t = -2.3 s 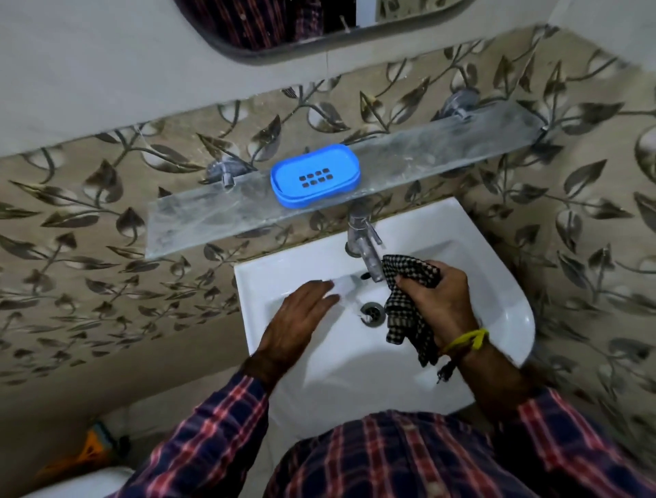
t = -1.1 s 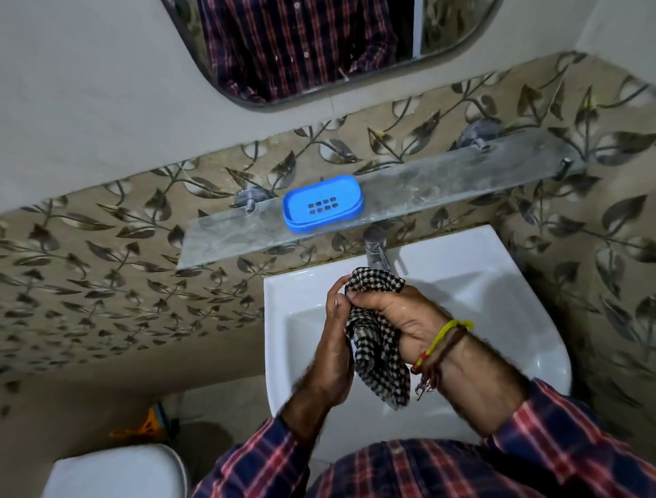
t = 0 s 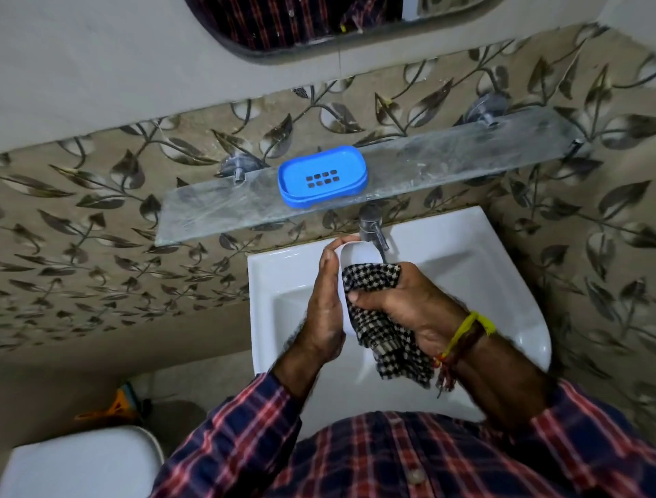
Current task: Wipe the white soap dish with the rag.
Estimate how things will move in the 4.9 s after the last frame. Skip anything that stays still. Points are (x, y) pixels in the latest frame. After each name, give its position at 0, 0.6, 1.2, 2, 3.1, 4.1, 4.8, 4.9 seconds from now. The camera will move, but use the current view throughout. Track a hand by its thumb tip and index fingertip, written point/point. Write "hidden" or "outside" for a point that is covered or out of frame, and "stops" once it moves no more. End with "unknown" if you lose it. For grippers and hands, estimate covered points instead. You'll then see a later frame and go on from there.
white soap dish: (360, 284) (359, 288) (355, 287) (351, 282) (346, 267) (360, 287) (358, 282) (355, 281)
black and white checkered rag: (382, 320) (381, 321) (379, 339) (374, 332) (369, 306) (382, 315) (376, 321) (378, 327)
left hand: (334, 250)/(360, 245) (332, 248)/(362, 245) (331, 245)/(364, 245) (330, 228)/(360, 231) (315, 220)/(349, 234) (341, 250)/(365, 231) (334, 235)/(365, 231) (331, 232)/(364, 228)
right hand: (348, 294)/(346, 284) (349, 299)/(347, 287) (345, 324)/(349, 326) (372, 327)/(343, 321) (360, 308)/(362, 305) (349, 288)/(346, 280) (347, 301)/(352, 301) (347, 304)/(352, 308)

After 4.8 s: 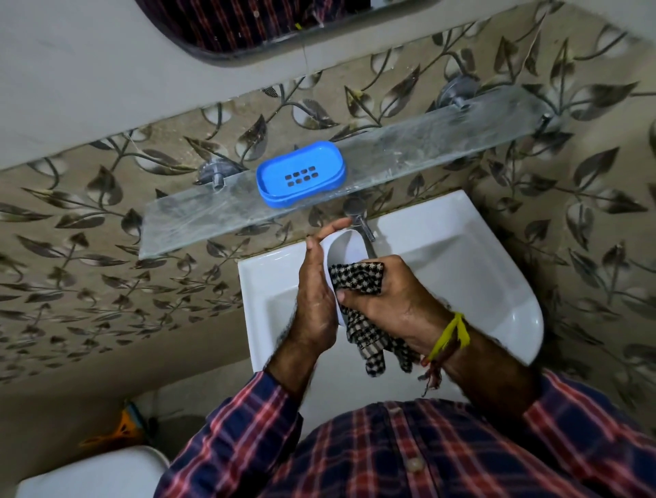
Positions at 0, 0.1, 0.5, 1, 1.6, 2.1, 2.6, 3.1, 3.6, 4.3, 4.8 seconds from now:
white soap dish: (345, 275) (343, 274) (340, 270) (325, 267) (341, 280) (337, 280) (344, 290) (345, 297) (347, 293) (339, 285) (349, 292)
black and white checkered rag: (366, 311) (368, 316) (363, 322) (368, 311) (377, 310) (360, 314) (360, 313) (341, 284) (350, 288) (351, 331) (348, 274)
left hand: (317, 231)/(348, 224) (313, 227)/(346, 221) (309, 221)/(343, 217) (283, 223)/(306, 208) (321, 256)/(341, 246) (305, 226)/(345, 242) (315, 254)/(360, 257) (319, 254)/(368, 255) (307, 256)/(358, 256) (303, 241)/(344, 242) (310, 253)/(359, 252)
right hand: (336, 294)/(340, 294) (336, 298)/(340, 300) (333, 312)/(339, 313) (335, 302)/(344, 299) (342, 290)/(333, 277) (336, 300)/(335, 301) (333, 296)/(337, 298) (335, 283)/(325, 282) (337, 293)/(325, 283) (360, 326)/(341, 332) (344, 283)/(339, 266)

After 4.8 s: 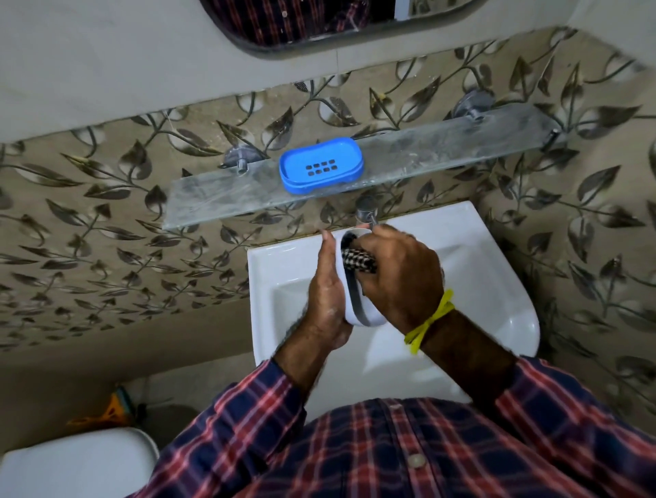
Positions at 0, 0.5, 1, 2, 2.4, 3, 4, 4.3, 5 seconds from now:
white soap dish: (358, 278) (354, 281) (340, 276) (331, 269) (325, 283) (316, 286) (321, 291) (304, 287) (296, 298)
black and white checkered rag: (359, 259) (355, 256) (352, 286) (405, 269) (343, 291) (342, 289) (330, 280) (323, 289) (327, 295)
left hand: (324, 238)/(370, 241) (321, 242)/(369, 243) (306, 233)/(354, 243) (345, 247)/(339, 236) (328, 277)/(336, 268) (309, 286)/(319, 271) (316, 282)/(319, 279) (300, 290)/(309, 274) (283, 299)/(292, 282)
right hand: (355, 267)/(351, 251) (354, 261)/(352, 250) (355, 293)/(335, 281) (400, 274)/(378, 250) (359, 283)/(335, 264) (354, 283)/(328, 262) (337, 271)/(320, 251) (332, 279)/(310, 261) (336, 286)/(314, 268)

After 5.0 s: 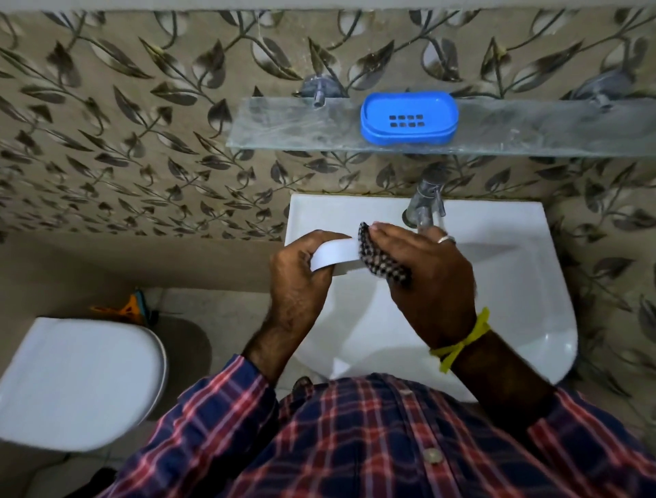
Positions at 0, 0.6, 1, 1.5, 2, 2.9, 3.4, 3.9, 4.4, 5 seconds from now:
white soap dish: (346, 253) (355, 264) (347, 246) (361, 240) (362, 238) (361, 238) (358, 240) (345, 233) (338, 224) (361, 224)
black and white checkered rag: (380, 259) (377, 273) (370, 253) (377, 239) (387, 233) (387, 239) (385, 240) (369, 256) (369, 246) (408, 240)
left hand: (331, 251)/(347, 235) (348, 263)/(357, 253) (340, 248)/(352, 238) (361, 233)/(367, 234) (363, 233)/(368, 226) (353, 233)/(365, 223) (350, 239)/(361, 227) (344, 234)/(358, 219) (321, 231)/(338, 210) (355, 199)/(344, 215)
right hand: (393, 252)/(374, 227) (396, 262)/(375, 238) (387, 245)/(369, 220) (394, 228)/(375, 205) (397, 234)/(385, 200) (395, 238)/(382, 206) (393, 237)/(379, 205) (388, 252)/(365, 220) (381, 233)/(365, 209) (416, 226)/(420, 206)

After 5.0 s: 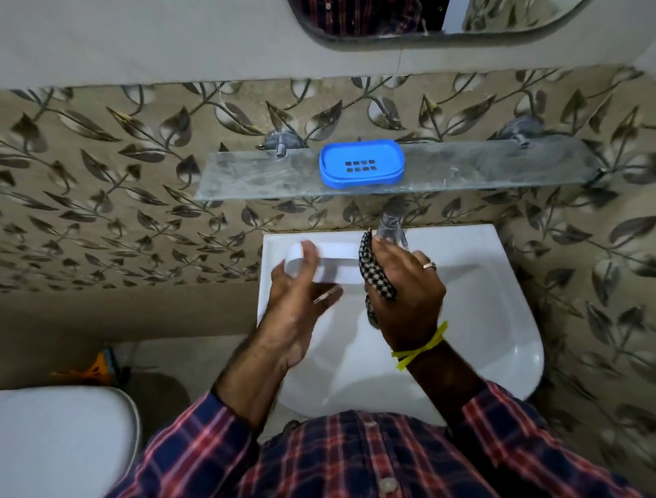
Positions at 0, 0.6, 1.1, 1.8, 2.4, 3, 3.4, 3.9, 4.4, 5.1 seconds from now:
white soap dish: (328, 262) (331, 289) (323, 273) (338, 272) (345, 283) (352, 295) (339, 290) (343, 289) (337, 279) (336, 285)
black and white checkered rag: (373, 273) (352, 267) (318, 297) (350, 301) (372, 304) (372, 280) (373, 297) (382, 308) (377, 311) (376, 320)
left hand: (319, 241)/(313, 253) (319, 254)/(352, 247) (302, 236)/(322, 221) (314, 233)/(340, 225) (314, 246)/(364, 248) (328, 259)/(361, 262) (330, 252)/(360, 260) (331, 247)/(356, 261) (318, 241)/(341, 251) (328, 243)/(349, 250)
right hand: (378, 259)/(379, 241) (354, 262)/(346, 235) (348, 292)/(327, 270) (363, 294)/(347, 279) (379, 289)/(360, 273) (372, 275)/(356, 250) (368, 288)/(347, 269) (370, 308)/(351, 280) (375, 319)/(357, 292) (369, 318)/(356, 285)

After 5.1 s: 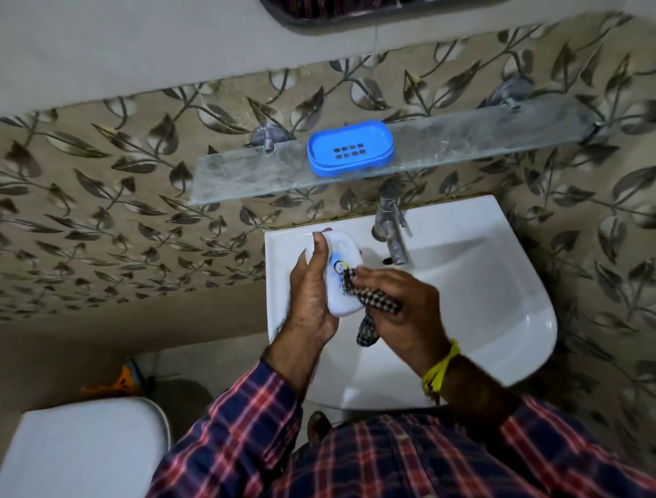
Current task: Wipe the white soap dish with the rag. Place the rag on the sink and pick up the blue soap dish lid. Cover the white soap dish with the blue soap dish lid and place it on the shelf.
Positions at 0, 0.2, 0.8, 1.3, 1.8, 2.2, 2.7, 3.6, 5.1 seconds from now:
white soap dish: (338, 273) (330, 276) (304, 307) (281, 305) (250, 285) (290, 281) (310, 241) (275, 158) (377, 208)
black and white checkered rag: (370, 301) (361, 308) (398, 308) (313, 313) (269, 251) (319, 222) stops
blue soap dish lid: (351, 149) (351, 149) (351, 149) (351, 149) (351, 149) (351, 149) (351, 149) (383, 132) (393, 214)
left hand: (325, 233)/(348, 238) (317, 238)/(329, 246) (300, 279)/(286, 280) (259, 284)/(265, 280) (209, 273)/(248, 260) (289, 255)/(309, 262) (336, 245)/(298, 204) (307, 183)/(248, 116) (373, 184)/(369, 152)
right hand: (374, 302)/(358, 271) (366, 316)/(342, 291) (392, 288)/(402, 292) (348, 271)/(358, 277) (313, 221)/(333, 223) (326, 236)/(331, 231) (354, 176)/(366, 180) (381, 145)/(401, 79) (394, 169)/(385, 157)

